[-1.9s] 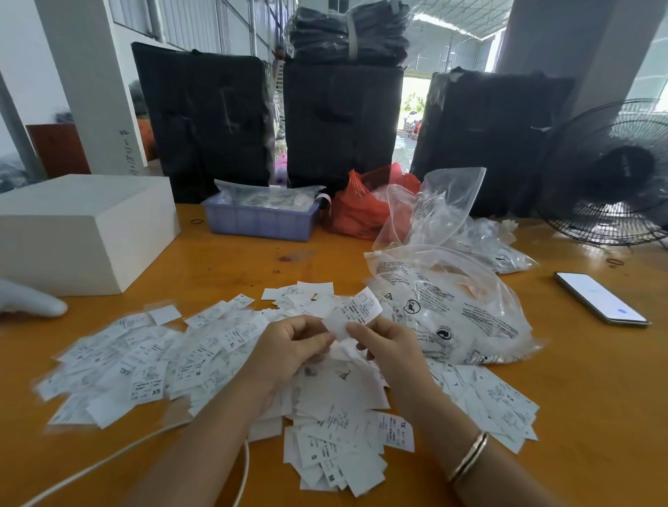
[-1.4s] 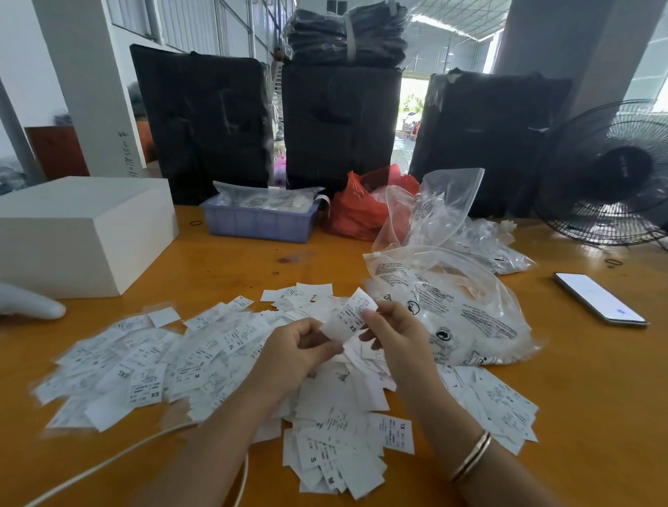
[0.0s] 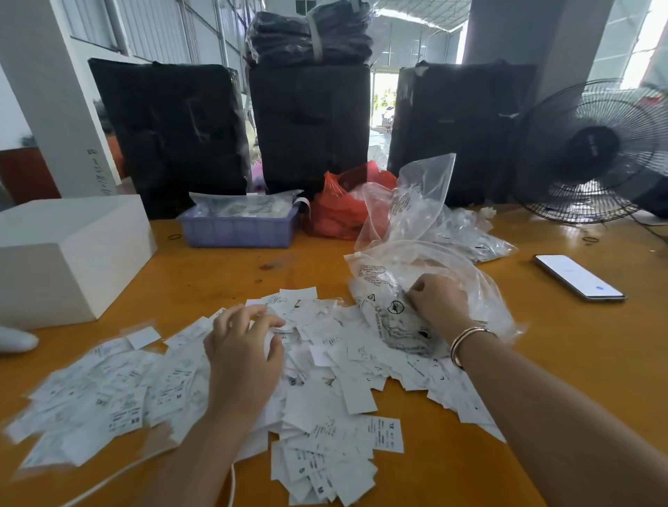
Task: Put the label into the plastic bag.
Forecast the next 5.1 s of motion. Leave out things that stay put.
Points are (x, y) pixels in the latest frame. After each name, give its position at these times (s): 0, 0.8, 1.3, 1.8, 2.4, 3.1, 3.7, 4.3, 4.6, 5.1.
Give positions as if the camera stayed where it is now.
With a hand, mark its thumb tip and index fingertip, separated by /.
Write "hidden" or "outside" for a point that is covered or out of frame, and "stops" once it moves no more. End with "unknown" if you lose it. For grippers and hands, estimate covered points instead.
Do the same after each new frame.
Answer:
small clear plastic bag: hidden (362, 292) (312, 335) (298, 332) (297, 322) (306, 337) (313, 340) (312, 338) (293, 338) (308, 323)
white printed label: hidden hidden hidden (333, 349) (324, 322) (317, 339) (328, 339) (330, 341) (323, 347) (340, 314)
left hand: (274, 342)/(280, 329) (307, 325)/(307, 308) (324, 346)/(320, 314) (294, 330)/(299, 320) (288, 325)/(289, 312) (298, 325)/(303, 320) (308, 334)/(315, 329) (302, 329)/(294, 318) (310, 332)/(313, 337) (298, 322)/(306, 330)
right hand: (414, 289)/(415, 299) (372, 275)/(374, 273) (315, 340)/(317, 331) (361, 323)/(344, 332) (346, 301)/(340, 323) (318, 323)/(302, 323) (319, 320)/(315, 323) (325, 319)/(318, 326) (315, 330)/(315, 338) (351, 309)/(356, 314)

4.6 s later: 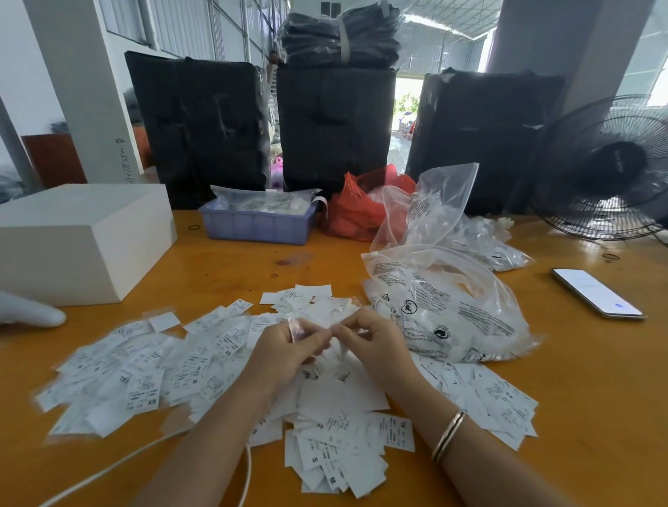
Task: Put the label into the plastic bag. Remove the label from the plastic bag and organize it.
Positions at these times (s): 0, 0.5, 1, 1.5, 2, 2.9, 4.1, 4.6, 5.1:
small clear plastic bag: (311, 331) (326, 318) (325, 316) (330, 328) (334, 322) (334, 322) (254, 312) (230, 343) (230, 343)
white printed label: (339, 343) (358, 312) (349, 315) (341, 329) (342, 322) (340, 322) (254, 312) (230, 343) (230, 343)
left hand: (328, 327)/(330, 333) (316, 317)/(323, 325) (310, 313)/(316, 320) (318, 319)/(318, 316) (319, 321)/(316, 316) (312, 309)/(319, 315) (269, 306)/(257, 287) (346, 330)/(345, 319) (333, 333)/(328, 335)
right hand: (333, 326)/(332, 333) (369, 308)/(373, 313) (361, 311)/(366, 319) (347, 325)/(350, 324) (351, 321)/(353, 321) (351, 320)/(355, 323) (371, 326)/(357, 299) (354, 322)/(358, 299) (352, 315)/(355, 295)

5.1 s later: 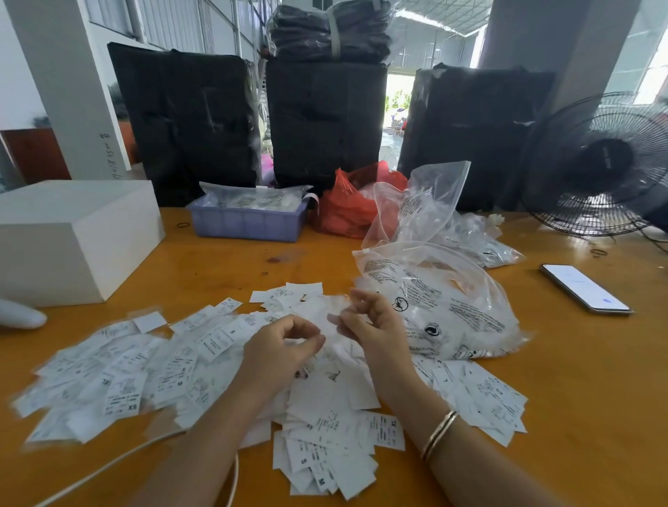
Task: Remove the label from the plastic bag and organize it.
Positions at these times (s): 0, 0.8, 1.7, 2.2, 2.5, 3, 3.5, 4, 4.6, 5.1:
small clear plastic bag: (334, 315) (292, 311) (323, 322) (325, 323) (324, 317) (325, 323) (305, 312) hidden hidden hidden
white printed label: hidden hidden (351, 311) (351, 306) (351, 305) (329, 322) (305, 312) hidden hidden hidden
small clear plastic bag: hidden hidden hidden hidden hidden hidden hidden hidden (403, 261) (324, 323)
left hand: (322, 332)/(318, 334) (283, 304)/(283, 302) (319, 330)/(323, 315) (330, 339)/(327, 319) (326, 338)/(325, 317) (322, 330)/(320, 315) (305, 318)/(299, 301) (242, 326)/(235, 295) (328, 346)/(340, 338) (319, 330)/(321, 321)
right hand: (342, 313)/(345, 293) (329, 329)/(336, 347) (344, 315)/(354, 281) (347, 309)/(358, 308) (354, 307)/(362, 307) (333, 320)/(331, 323) (330, 332)/(321, 299) (411, 298)/(422, 311) (410, 255)/(405, 266) (337, 315)/(329, 320)

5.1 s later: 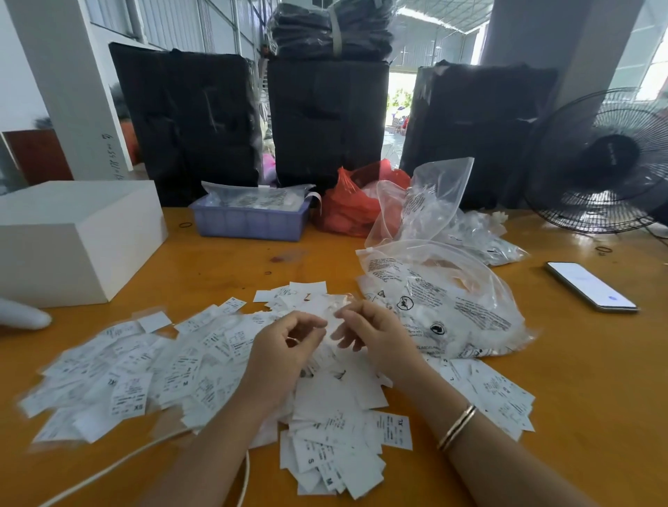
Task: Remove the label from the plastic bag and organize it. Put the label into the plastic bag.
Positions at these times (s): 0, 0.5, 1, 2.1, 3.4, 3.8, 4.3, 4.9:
small clear plastic bag: (329, 322) (307, 316) (320, 322) (328, 329) (327, 324) (329, 321) (329, 317) (328, 334)
white printed label: hidden hidden (355, 334) (341, 335) (358, 307) (354, 309) (344, 317) (337, 335)
left hand: (324, 329)/(326, 320) (303, 321)/(304, 301) (304, 313)/(311, 309) (321, 321)/(319, 302) (311, 317)/(312, 314) (310, 319)/(311, 314) (318, 321)/(316, 314) (319, 319)/(316, 321)
right hand: (341, 314)/(334, 319) (348, 332)/(355, 347) (351, 318)/(350, 326) (339, 326)/(336, 335) (362, 311)/(363, 321) (358, 316)/(356, 316) (350, 324)/(348, 322) (343, 336)/(336, 335)

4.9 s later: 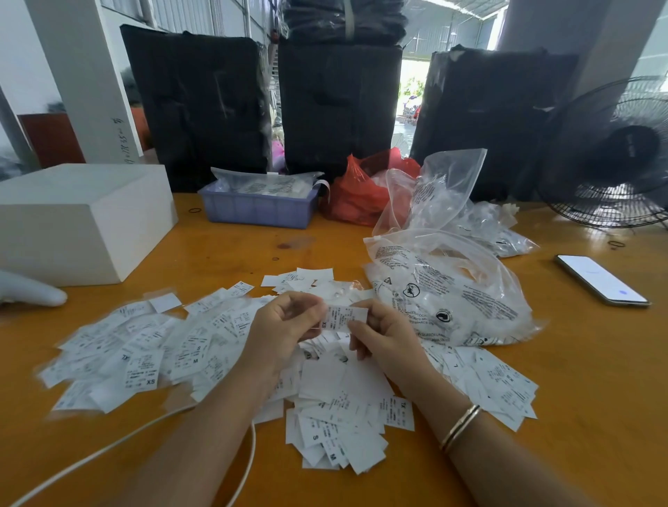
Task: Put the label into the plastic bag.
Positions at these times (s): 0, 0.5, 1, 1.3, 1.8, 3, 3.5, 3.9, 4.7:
small clear plastic bag: (334, 318) (335, 312) (317, 301) (280, 311) hidden hidden hidden hidden hidden
white printed label: (343, 319) (338, 312) (317, 301) (280, 311) hidden hidden hidden hidden hidden
small clear plastic bag: hidden hidden hidden hidden hidden (319, 309) (308, 300) (322, 305) (322, 301)
white printed label: hidden hidden hidden hidden hidden hidden hidden (356, 309) (340, 315)
left hand: (326, 304)/(323, 305) (330, 313)/(328, 303) (318, 300)/(314, 292) (292, 305)/(284, 284) (307, 315)/(312, 305) (309, 298)/(308, 301) (297, 295)/(306, 278) (311, 296)/(314, 292) (320, 304)/(314, 288)
right hand: (349, 321)/(343, 319) (346, 310)/(346, 312) (332, 311)/(329, 273) (435, 256)/(421, 249) (424, 275)/(423, 286) (347, 311)/(343, 321) (352, 318)/(362, 339) (367, 300)/(367, 295) (331, 311)/(331, 317)

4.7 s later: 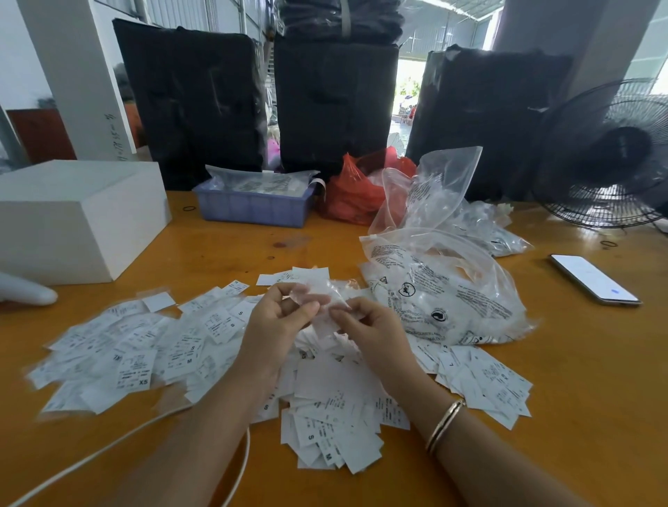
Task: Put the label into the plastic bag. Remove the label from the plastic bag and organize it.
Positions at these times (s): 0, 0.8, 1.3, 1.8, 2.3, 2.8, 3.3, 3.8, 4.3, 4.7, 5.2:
small clear plastic bag: (318, 300) (327, 306) (331, 306) (335, 307) (333, 306) (328, 305) (291, 305) hidden hidden hidden hidden
white printed label: (336, 314) (357, 301) (348, 309) (346, 307) (340, 306) (330, 305) (291, 305) hidden hidden hidden hidden
left hand: (316, 303)/(310, 287) (311, 296)/(315, 291) (321, 305)/(324, 298) (325, 304)/(328, 300) (322, 304)/(319, 301) (313, 298)/(310, 292) (304, 294)/(299, 287) (272, 313)/(257, 280) (319, 322)/(329, 314) (320, 319)/(330, 312) (316, 317)/(326, 312)
right hand: (327, 310)/(327, 316) (360, 294)/(355, 284) (348, 299)/(344, 291) (351, 298)/(346, 285) (342, 305)/(340, 288) (349, 300)/(347, 286) (338, 319)/(321, 282) (429, 269)/(427, 272) (424, 273)/(431, 290) (425, 261)/(426, 277) (434, 270)/(433, 286)

